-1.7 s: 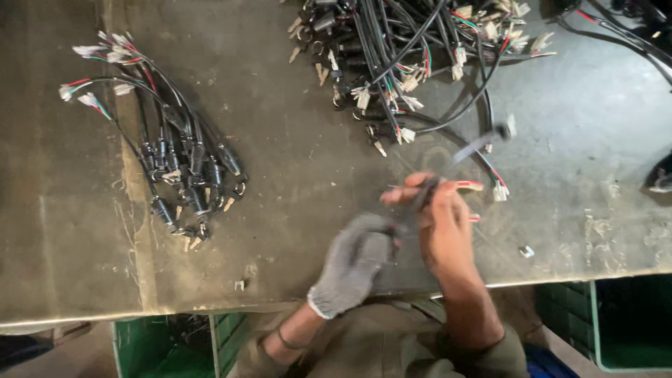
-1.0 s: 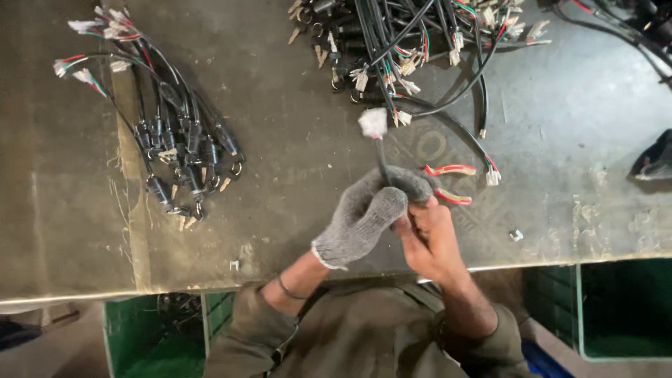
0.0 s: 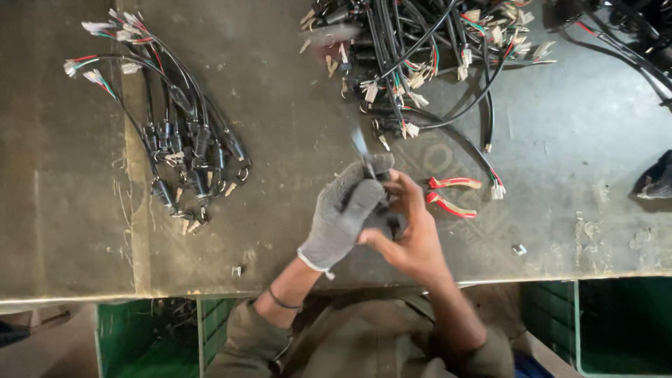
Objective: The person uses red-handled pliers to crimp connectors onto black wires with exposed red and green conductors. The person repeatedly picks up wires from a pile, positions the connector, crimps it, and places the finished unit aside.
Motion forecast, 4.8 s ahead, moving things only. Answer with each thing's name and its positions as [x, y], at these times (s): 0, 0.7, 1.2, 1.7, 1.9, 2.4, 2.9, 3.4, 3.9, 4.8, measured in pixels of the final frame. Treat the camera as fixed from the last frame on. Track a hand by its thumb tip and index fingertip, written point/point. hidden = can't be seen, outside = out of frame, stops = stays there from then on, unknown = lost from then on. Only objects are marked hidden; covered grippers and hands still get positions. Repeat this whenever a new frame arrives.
red-handled pliers: [439, 193] [439, 193] [439, 193] [439, 193] [439, 193] [439, 193] [433, 201] [415, 228] [411, 228] [401, 242]
black key switch with cable: [365, 160] [333, 198] [325, 193] [320, 213] [319, 216] [337, 167] [353, 159] [413, 182] [412, 181] [433, 190]
left hand: [375, 194]/[382, 176] [397, 227]/[388, 192] [390, 220]/[383, 186] [404, 248]/[417, 215] [394, 236]/[404, 212] [379, 223]/[386, 217] [353, 210]/[360, 195] [378, 243]/[372, 206] [385, 262]/[375, 197] [380, 251]/[368, 197]
right hand: [371, 215]/[401, 166] [402, 226]/[400, 201] [391, 227]/[390, 205] [396, 227]/[385, 223] [391, 232]/[383, 235] [382, 233]/[381, 219] [422, 210]/[445, 191] [398, 229]/[400, 206] [396, 237]/[399, 210] [384, 248]/[398, 235]

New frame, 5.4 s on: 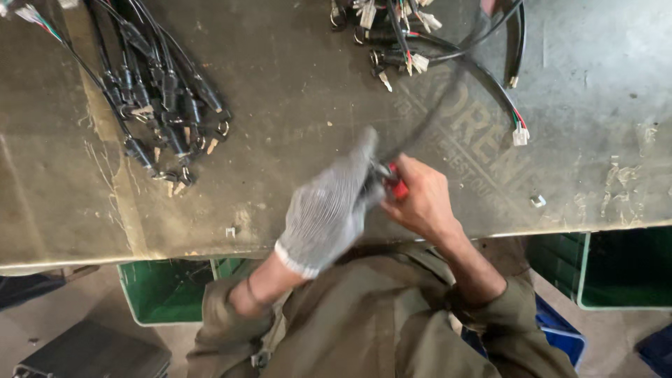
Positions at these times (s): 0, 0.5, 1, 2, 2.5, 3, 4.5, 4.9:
red-handled pliers: [395, 181] [445, 123] stops
black key switch with cable: [422, 124] [194, 48] stops
black key switch with cable: hidden hidden outside [379, 131] [515, 243] [360, 81] [332, 122] [322, 159]
left hand: [375, 197]/[366, 145] [279, 127]/[235, 80] [401, 113]/[345, 50] [383, 151]/[391, 142] [462, 264]/[470, 241] [363, 145]/[375, 121] [405, 193]/[417, 157] [398, 205]/[401, 195]

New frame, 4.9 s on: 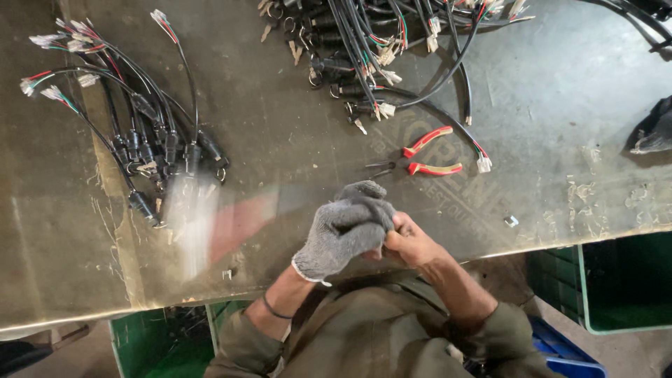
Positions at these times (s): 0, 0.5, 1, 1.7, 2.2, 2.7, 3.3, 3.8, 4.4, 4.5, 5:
red-handled pliers: [416, 160] [416, 160] [397, 208] [386, 214] [394, 220] [385, 217] [389, 171] [408, 154] stops
black key switch with cable: [310, 200] [329, 129] [412, 160] [381, 155] [409, 165] [412, 156] [318, 140] [175, 147] stops
black key switch with cable: hidden hidden hidden hidden hidden hidden hidden hidden [395, 173] [391, 194] [394, 204]
left hand: [381, 235]/[384, 226] [335, 189]/[341, 171] [354, 225]/[367, 196] [372, 232]/[347, 182] [366, 233]/[355, 191] [363, 227]/[351, 178] [310, 207]/[283, 164] [336, 195]/[317, 152] [382, 206]/[371, 165] [385, 223]/[375, 171] [367, 226]/[367, 198]
right hand: [382, 236]/[365, 229] [393, 195]/[411, 150] [384, 211]/[382, 197] [370, 221]/[384, 205] [386, 219]/[398, 214] [377, 222]/[391, 213] [366, 186]/[394, 160] [362, 46]/[376, 45] [425, 189]/[425, 167] [406, 196]/[399, 178] [403, 207]/[400, 196]

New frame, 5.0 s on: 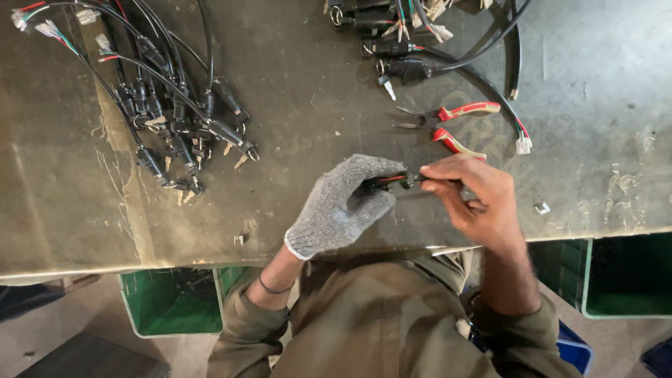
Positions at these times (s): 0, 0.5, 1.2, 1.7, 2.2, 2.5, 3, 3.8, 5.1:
black key switch with cable: [422, 180] [413, 192] [409, 192] [407, 192] [416, 196] [409, 194] [402, 193] [417, 189] [410, 186]
left hand: [391, 201]/[395, 171] [390, 209]/[391, 174] [384, 200]/[392, 173] [382, 201]/[389, 174] [385, 209]/[393, 182] [382, 204]/[385, 174] [379, 200]/[381, 174] [392, 203]/[392, 170] [386, 201]/[378, 179]
right hand: [430, 184]/[429, 172] [410, 198]/[414, 189] [405, 200]/[409, 188] [399, 202]/[403, 194] [403, 206]/[414, 198] [396, 203]/[403, 188] [407, 207]/[395, 193] [406, 191]/[407, 181] [403, 190]/[404, 182]

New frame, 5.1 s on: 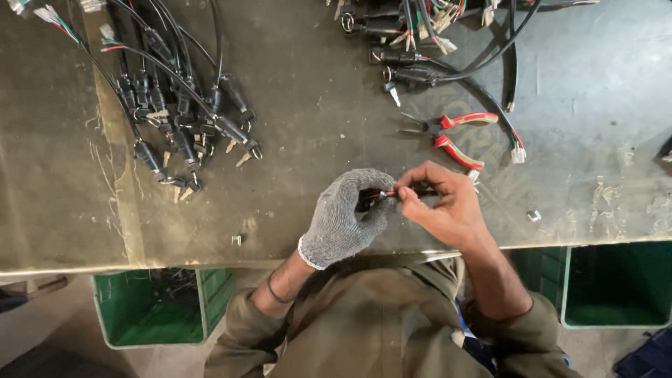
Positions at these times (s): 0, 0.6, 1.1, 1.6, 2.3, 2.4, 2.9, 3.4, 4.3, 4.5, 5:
black key switch with cable: [412, 192] [391, 195] [397, 196] hidden hidden hidden hidden hidden hidden hidden hidden
black key switch with cable: [460, 75] [460, 75] [460, 75] [460, 75] [428, 197] [425, 202] [414, 212] [412, 220] [404, 213] [402, 211] [397, 212]
left hand: [389, 205]/[383, 183] [376, 206]/[368, 184] [378, 203]/[367, 174] [335, 193]/[328, 165] [405, 205]/[410, 164] [401, 209]/[408, 171] [396, 223]/[398, 187] [393, 228]/[399, 200] [389, 222]/[386, 189] [392, 228]/[385, 190] [385, 229]/[383, 196]

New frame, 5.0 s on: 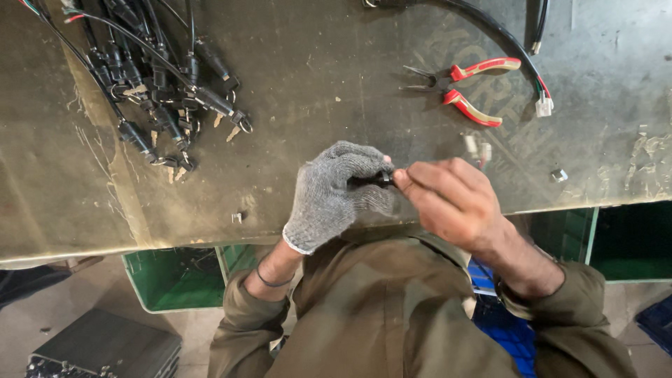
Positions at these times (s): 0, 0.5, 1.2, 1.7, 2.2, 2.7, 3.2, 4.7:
black key switch with cable: [401, 180] [409, 182] [439, 201] [352, 119] [317, 175] [329, 175] [341, 172] [375, 108]
left hand: [390, 198]/[386, 162] [394, 195]/[393, 162] [412, 223]/[405, 201] [347, 166]/[366, 148] [376, 200]/[363, 175] [394, 208]/[382, 188] [393, 201]/[387, 177] [405, 173]/[401, 139]
right hand: [403, 180]/[403, 180] [420, 185]/[409, 176] [439, 206]/[460, 155] [415, 163]/[425, 120] [411, 186]/[402, 162] [428, 194]/[415, 180] [402, 198]/[399, 173] [414, 154]/[411, 143]

